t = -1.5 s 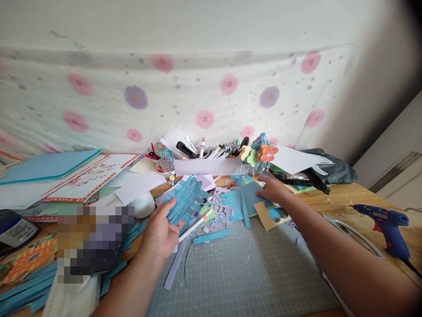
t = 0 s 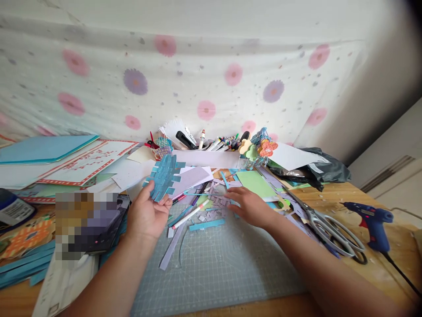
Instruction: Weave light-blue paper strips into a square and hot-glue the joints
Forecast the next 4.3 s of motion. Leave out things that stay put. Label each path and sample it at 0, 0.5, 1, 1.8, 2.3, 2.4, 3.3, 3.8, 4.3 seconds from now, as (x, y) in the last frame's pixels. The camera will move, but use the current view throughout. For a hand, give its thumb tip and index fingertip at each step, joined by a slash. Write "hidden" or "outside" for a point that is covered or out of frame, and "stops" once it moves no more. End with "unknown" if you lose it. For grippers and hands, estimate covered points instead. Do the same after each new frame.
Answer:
woven light-blue paper square: (165, 177) (163, 178) (167, 179) (187, 188) (185, 188) (186, 187) (211, 208) (221, 224) (218, 226)
light-green paper flower: (202, 202) (202, 202) (202, 202) (206, 204) (204, 203) (205, 202) (231, 208) (221, 220) (220, 223)
pile of lilac paper scraps: (216, 206) (205, 208) (215, 192) stops
left hand: (160, 182)/(152, 187) (157, 181)/(151, 189) (160, 181)/(154, 186) (178, 187)/(178, 184) (177, 186)/(175, 186) (176, 186)/(175, 185) (204, 200)/(198, 212) (210, 204)/(204, 221) (208, 203)/(205, 219)
right hand: (229, 206)/(223, 195) (205, 224)/(197, 207) (204, 272)/(189, 236) (213, 211)/(203, 193) (214, 211)/(205, 193) (214, 210)/(205, 193) (238, 193)/(238, 198) (223, 211)/(222, 210) (222, 214)/(221, 214)

